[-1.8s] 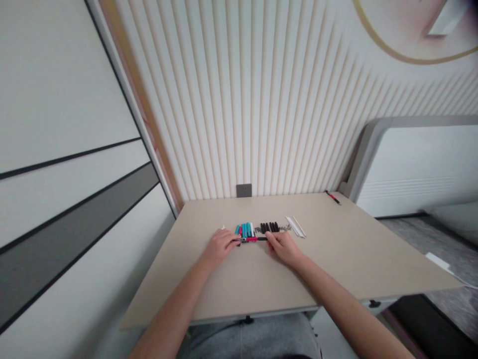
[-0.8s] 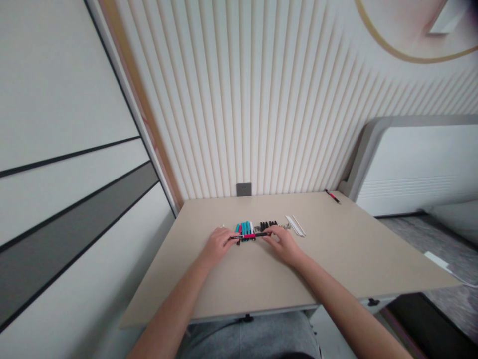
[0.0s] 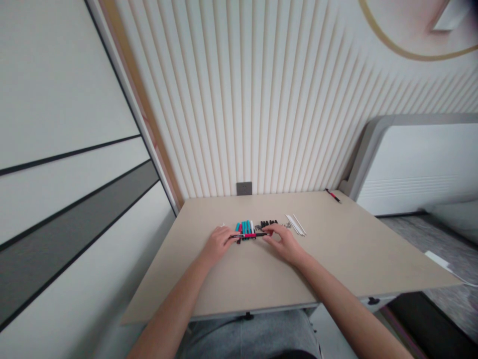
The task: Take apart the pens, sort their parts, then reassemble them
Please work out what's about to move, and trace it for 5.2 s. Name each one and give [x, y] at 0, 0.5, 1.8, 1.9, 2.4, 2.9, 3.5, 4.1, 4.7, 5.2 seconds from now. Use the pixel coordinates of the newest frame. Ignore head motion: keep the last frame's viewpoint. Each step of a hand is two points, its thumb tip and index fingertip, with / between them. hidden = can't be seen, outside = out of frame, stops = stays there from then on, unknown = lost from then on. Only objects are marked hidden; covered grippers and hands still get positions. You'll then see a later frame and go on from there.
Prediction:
right hand: [265, 236]/[263, 235] [264, 238]/[261, 234] [275, 226]/[273, 225] [272, 228]/[271, 228] [269, 231]/[268, 230] [268, 232]/[267, 238] [268, 232]/[267, 243] [267, 235]/[266, 238] [266, 236]/[263, 233] [264, 239]/[261, 234]

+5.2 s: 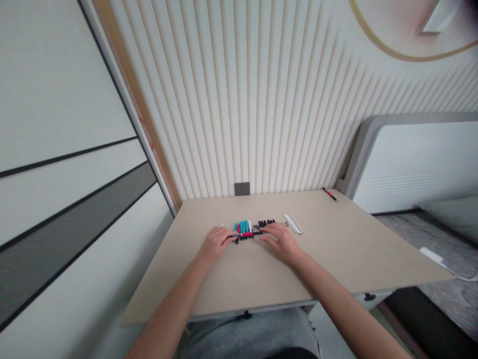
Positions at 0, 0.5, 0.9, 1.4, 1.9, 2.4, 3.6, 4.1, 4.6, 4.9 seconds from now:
red and black pen: [248, 234] [249, 235] [250, 236] [250, 236] [249, 234] [252, 233] [325, 190] stops
left hand: [236, 239]/[237, 237] [235, 237]/[230, 239] [238, 240]/[229, 244] [238, 240]/[229, 244] [237, 239]/[228, 243] [235, 238]/[235, 231] [229, 235]/[235, 234] unknown
right hand: [262, 238]/[259, 233] [262, 237]/[259, 234] [262, 237]/[260, 235] [261, 238]/[259, 235] [261, 237]/[258, 235] [262, 235]/[260, 233] [329, 194]/[331, 198] stops

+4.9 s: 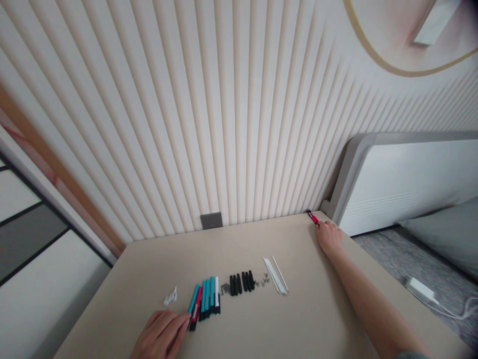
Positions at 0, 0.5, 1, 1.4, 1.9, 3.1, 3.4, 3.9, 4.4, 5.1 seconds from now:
red and black pen: [314, 219] [314, 220] [317, 232] stops
red pen barrel: [196, 307] [196, 307] [196, 307] [197, 309] hidden [179, 306] [181, 305] [143, 295] [151, 289] [153, 289]
left hand: [184, 330]/[191, 320] [185, 324]/[190, 314] [191, 332]/[198, 313] [195, 338]/[200, 326] [193, 344]/[203, 330] [168, 317]/[169, 306] [169, 314]/[170, 303] [138, 313]/[141, 302] [145, 312]/[156, 300] [145, 305]/[145, 297]
right hand: [320, 225]/[320, 227] [318, 230]/[316, 227] [272, 267]/[267, 261] [265, 282]/[260, 274] [280, 277]/[274, 271] [231, 302]/[226, 294] [222, 296]/[222, 293] [248, 280]/[240, 274] [278, 279]/[272, 273] [196, 310]/[194, 304]

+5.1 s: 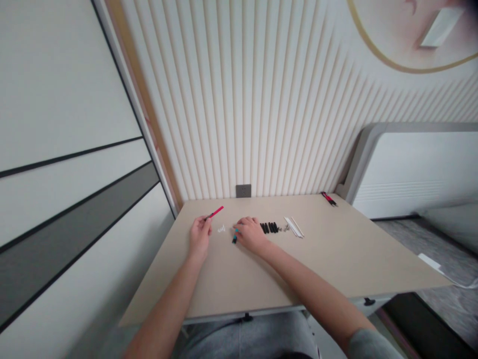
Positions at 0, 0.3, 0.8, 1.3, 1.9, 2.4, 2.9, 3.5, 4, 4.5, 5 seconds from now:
red pen barrel: [214, 213] [217, 220] [224, 221] [242, 230] [246, 233] [225, 214] [221, 214] [246, 230] [249, 236] [254, 239] [254, 243]
white ink refill: hidden hidden hidden hidden hidden hidden hidden [293, 216] [266, 235] [266, 240] [266, 246]
left hand: [212, 219]/[209, 218] [213, 223]/[212, 223] [219, 225]/[218, 223] [235, 231]/[235, 229] [242, 241]/[243, 235] [230, 225]/[231, 224] [226, 223]/[228, 222] [239, 235]/[241, 234] [242, 239]/[245, 237] [244, 242]/[248, 240] [246, 243]/[249, 243]
right hand: [238, 233]/[236, 232] [225, 233]/[227, 235] [237, 229]/[235, 231] [257, 231]/[254, 227] [258, 228]/[255, 227] [290, 217]/[287, 215] unknown

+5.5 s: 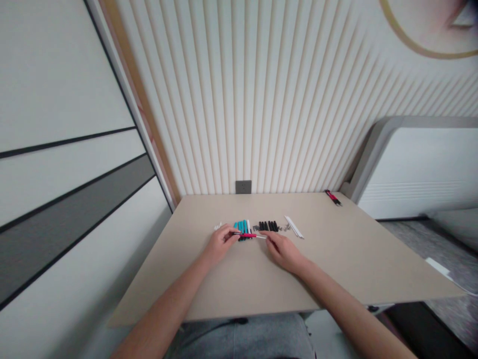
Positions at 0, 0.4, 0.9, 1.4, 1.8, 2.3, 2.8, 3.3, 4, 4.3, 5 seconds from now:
white ink refill: [261, 237] [261, 240] [261, 241] [258, 238] [259, 242] [261, 238] [261, 236] [265, 228] [267, 243] [266, 242] [262, 234]
right hand: [267, 241]/[260, 234] [265, 242]/[262, 244] [265, 243]/[261, 245] [266, 242]/[263, 243] [263, 242]/[261, 243] [264, 241]/[262, 241] [259, 236]/[257, 237] [268, 227]/[264, 232] [277, 245]/[266, 247] [273, 244]/[264, 247] [259, 236]/[258, 237]

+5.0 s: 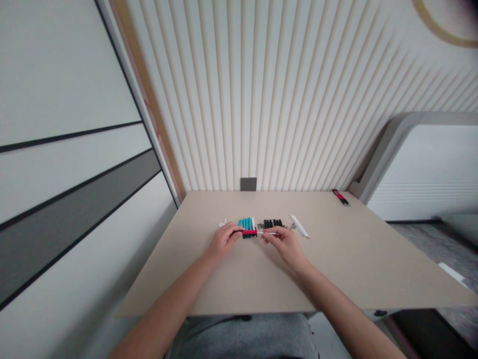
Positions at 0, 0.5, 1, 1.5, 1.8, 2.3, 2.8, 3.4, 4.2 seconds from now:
red pen barrel: [248, 232] [245, 236] [245, 235] [248, 238] [246, 239] [233, 226] [234, 225] [235, 227] [237, 228]
white ink refill: [267, 232] [263, 236] [258, 239] [259, 238] [257, 238] [249, 228] [251, 224] [253, 226] [254, 228]
left hand: [241, 234]/[244, 232] [242, 238]/[243, 236] [243, 235]/[242, 233] [245, 240]/[245, 239] [242, 242]/[246, 239] [231, 228]/[233, 228] [233, 228]/[233, 227] [235, 229]/[236, 228] [237, 231]/[238, 230]
right hand: [264, 234]/[263, 235] [262, 237]/[262, 241] [257, 241]/[257, 248] [260, 238]/[260, 243] [259, 240]/[257, 244] [266, 228]/[262, 224] [260, 227]/[257, 226] [270, 229]/[264, 227] [269, 231]/[263, 229]

